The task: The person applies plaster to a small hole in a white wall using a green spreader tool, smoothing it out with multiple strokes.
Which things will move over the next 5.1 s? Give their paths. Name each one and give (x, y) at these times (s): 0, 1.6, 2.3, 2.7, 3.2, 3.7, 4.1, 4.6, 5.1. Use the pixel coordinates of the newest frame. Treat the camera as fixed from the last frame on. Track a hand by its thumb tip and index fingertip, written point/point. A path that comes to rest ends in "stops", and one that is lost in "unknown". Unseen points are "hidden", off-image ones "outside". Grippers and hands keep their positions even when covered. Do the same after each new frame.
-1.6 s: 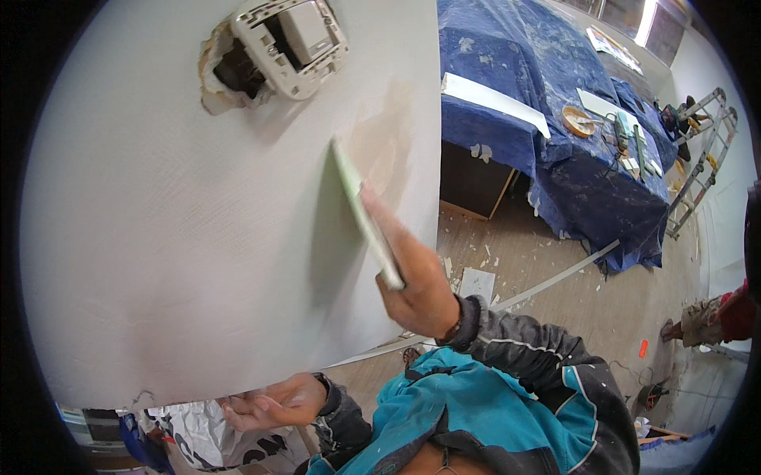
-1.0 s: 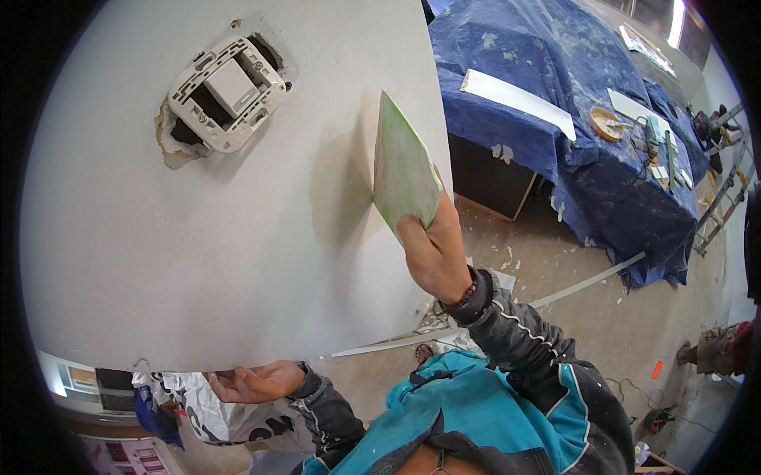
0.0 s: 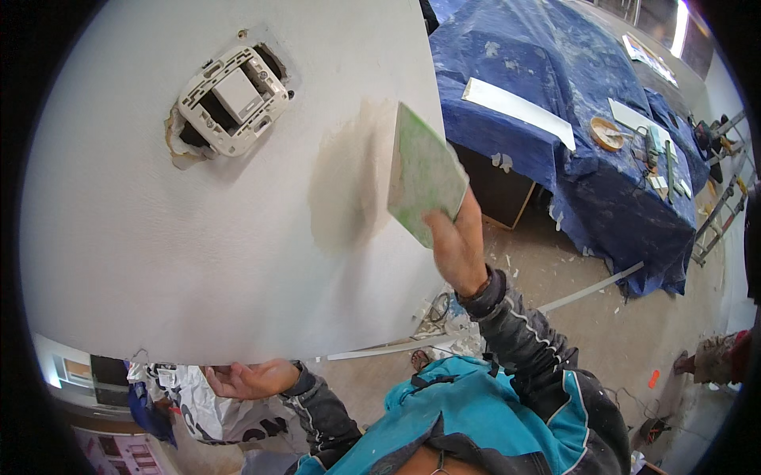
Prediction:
green plastic plaster spreader: (424, 175) (433, 237) (343, 252) (414, 266) (351, 227) (405, 222) (435, 181) (395, 164) (394, 194)
left hand: (236, 371)/(213, 358) (231, 368)/(206, 363) (235, 371)/(212, 360) (239, 368)/(214, 361) (232, 363)/(206, 361) (226, 363)/(201, 364) (226, 365)/(202, 364) (248, 366)/(229, 356) (243, 362)/(225, 362)
right hand: (432, 220)/(429, 160) (458, 252)/(451, 236) (339, 290)/(321, 268) (401, 291)/(397, 265) (378, 260)/(336, 263) (427, 246)/(398, 255) (445, 217)/(437, 177) (404, 207)/(394, 156) (403, 232)/(387, 202)

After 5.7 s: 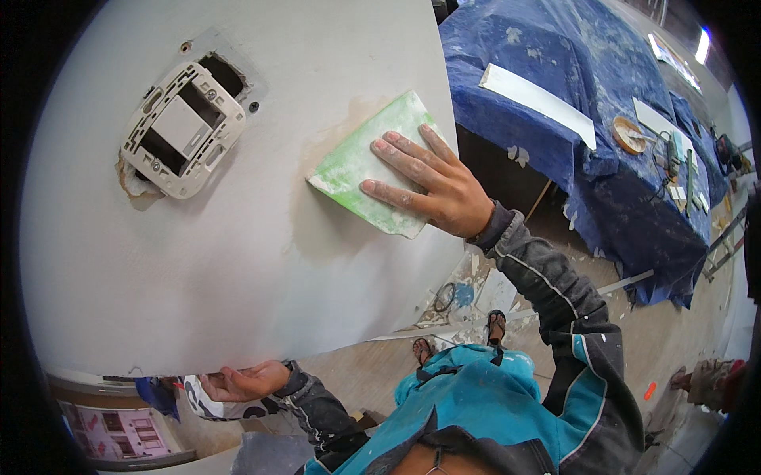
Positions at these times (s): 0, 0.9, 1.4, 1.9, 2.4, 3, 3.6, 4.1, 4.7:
green plastic plaster spreader: (380, 166) (378, 269) (391, 197) (392, 218) (391, 192) (401, 239) (340, 277) (393, 193) (378, 256)
right hand: (400, 206)/(364, 189) (392, 303)/(379, 264) (397, 237)/(389, 191) (392, 255)/(379, 228) (409, 228)/(371, 220) (410, 275)/(406, 228) (363, 304)/(338, 268) (406, 226)/(376, 212) (387, 294)/(383, 246)

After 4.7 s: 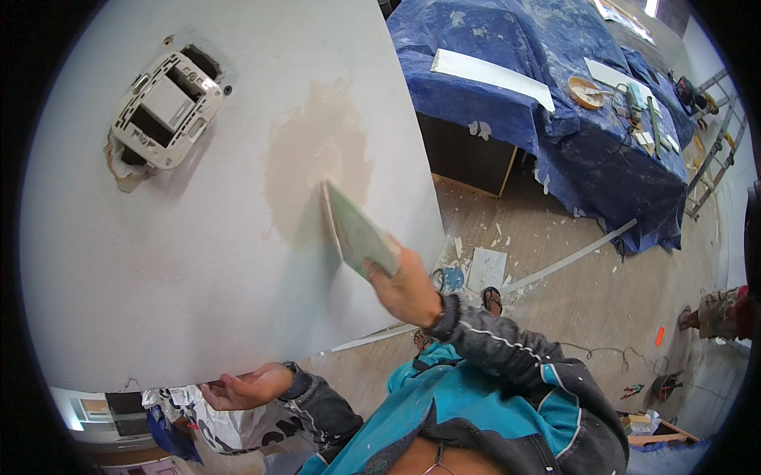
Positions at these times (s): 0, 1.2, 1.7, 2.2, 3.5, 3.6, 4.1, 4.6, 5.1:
green plastic plaster spreader: (358, 233) (355, 216) (398, 181) (359, 182) (364, 195) (362, 203) (363, 226) (352, 236) (350, 206)
right hand: (374, 271)/(361, 222) (361, 252)/(344, 215) (406, 216)/(398, 175) (373, 224)/(360, 173) (384, 224)/(360, 191) (377, 232)/(357, 200) (382, 263)/(353, 228) (373, 267)/(342, 232) (366, 250)/(340, 205)

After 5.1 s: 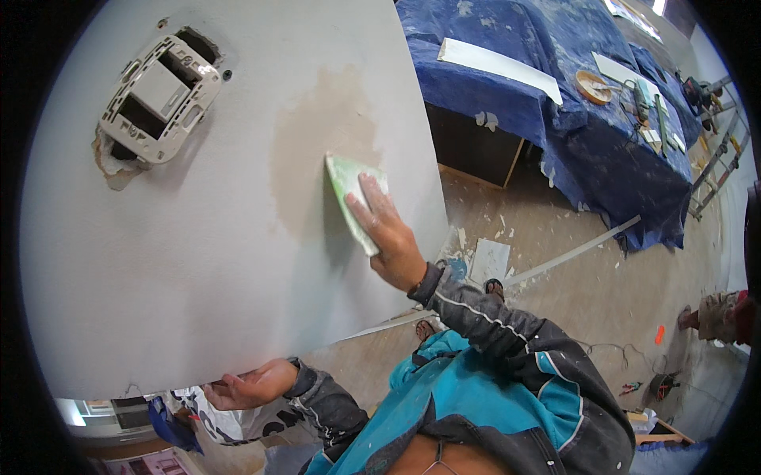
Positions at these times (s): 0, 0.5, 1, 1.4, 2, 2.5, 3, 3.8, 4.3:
green plastic plaster spreader: (357, 197) (376, 222) (349, 243) (360, 184) (397, 207) (337, 224) (329, 209) (358, 226) (375, 218)
right hand: (372, 243)/(346, 197) (401, 262)/(368, 214) (372, 276)/(335, 243) (384, 227)/(354, 178) (402, 261)/(388, 211) (356, 255)/(321, 254) (353, 243)/(314, 239) (378, 254)/(343, 259) (393, 249)/(363, 244)

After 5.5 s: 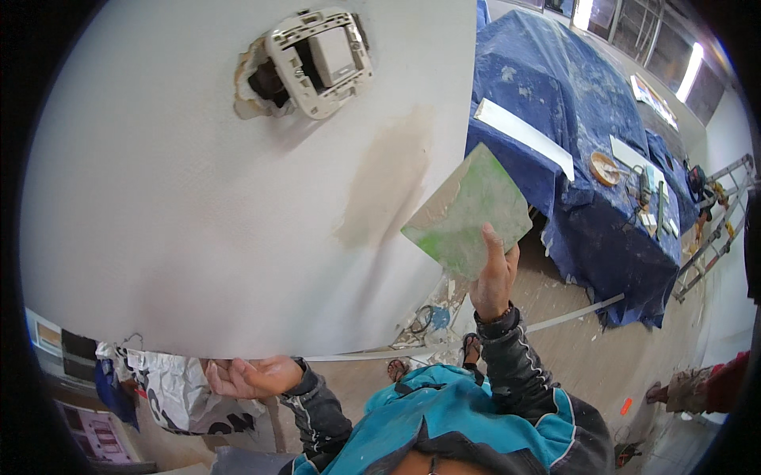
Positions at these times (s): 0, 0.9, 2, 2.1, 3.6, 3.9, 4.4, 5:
green plastic plaster spreader: (467, 214) (462, 164) (395, 184) (386, 190) (388, 240) (453, 171) (435, 155) (403, 174)
left hand: (243, 360)/(227, 359) (255, 350)/(221, 343) (257, 355)/(226, 350) (256, 355)/(225, 349) (253, 351)/(223, 351) (255, 349)/(223, 348) (255, 353)/(228, 354) (255, 362)/(227, 357)
right hand: (486, 230)/(489, 212) (466, 190)/(471, 152) (402, 240)/(406, 174) (398, 244)/(400, 180) (395, 274)/(377, 251) (456, 216)/(458, 153) (441, 202)/(443, 131) (416, 228)/(415, 153)

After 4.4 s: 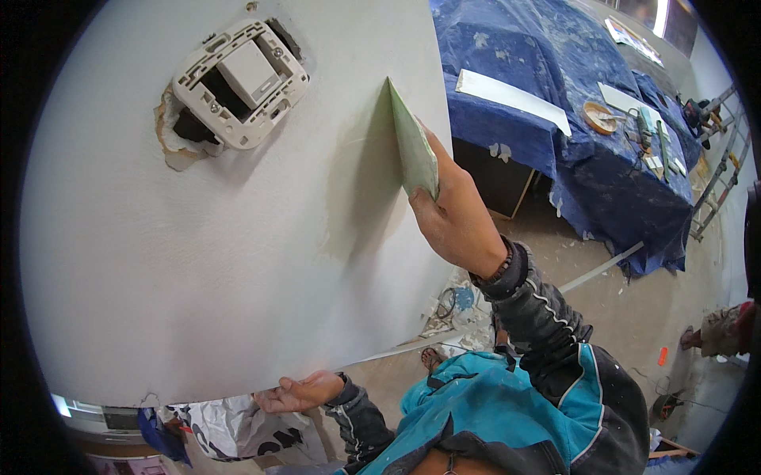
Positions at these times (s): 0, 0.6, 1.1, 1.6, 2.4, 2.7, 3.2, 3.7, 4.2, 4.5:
green plastic plaster spreader: (413, 142) (383, 170) (403, 235) (379, 178) (431, 158) (423, 158) (402, 171) (368, 214) (397, 245) (391, 236)
left hand: (278, 378)/(252, 382) (280, 386)/(253, 386) (273, 381)/(246, 383) (279, 373)/(251, 375) (280, 376)/(255, 377) (280, 380)/(259, 378) (293, 379)/(276, 377) (280, 381)/(257, 373) stops
right hand: (430, 191)/(415, 114) (410, 224)/(389, 146) (421, 267)/(386, 247) (391, 211)/(360, 182) (437, 174)/(422, 136) (426, 173)/(409, 134) (417, 208)/(401, 131) (403, 260)/(364, 191) (426, 274)/(370, 268) (412, 275)/(369, 259)

